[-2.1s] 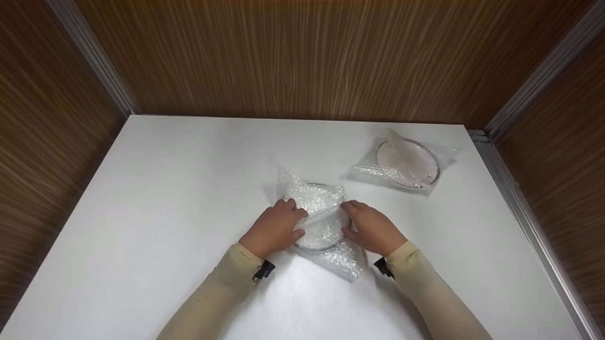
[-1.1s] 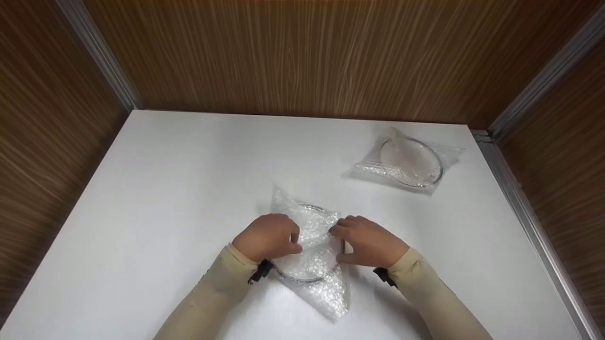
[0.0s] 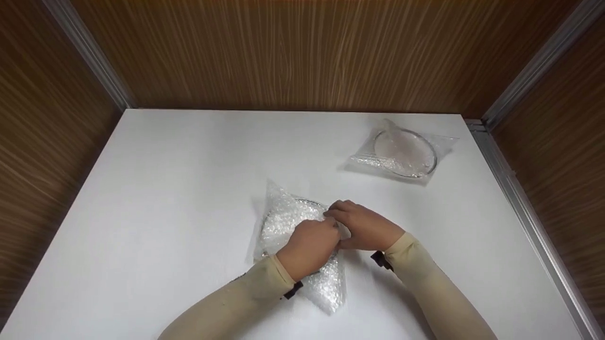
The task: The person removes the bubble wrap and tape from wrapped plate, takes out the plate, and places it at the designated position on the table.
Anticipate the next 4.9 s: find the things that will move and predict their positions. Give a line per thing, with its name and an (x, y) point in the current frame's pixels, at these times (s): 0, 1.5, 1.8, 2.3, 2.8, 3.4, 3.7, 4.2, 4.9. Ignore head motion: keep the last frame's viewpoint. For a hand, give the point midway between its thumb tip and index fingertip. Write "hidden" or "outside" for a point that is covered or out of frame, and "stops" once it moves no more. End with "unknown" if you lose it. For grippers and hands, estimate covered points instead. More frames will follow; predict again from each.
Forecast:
left hand: (338, 240) (339, 233) (339, 234) (341, 234) (339, 233) (326, 212) (321, 206) (316, 202) (271, 184)
right hand: (334, 230) (333, 232) (333, 232) (332, 232) (333, 233) (321, 238) (314, 249) (315, 254) (318, 253)

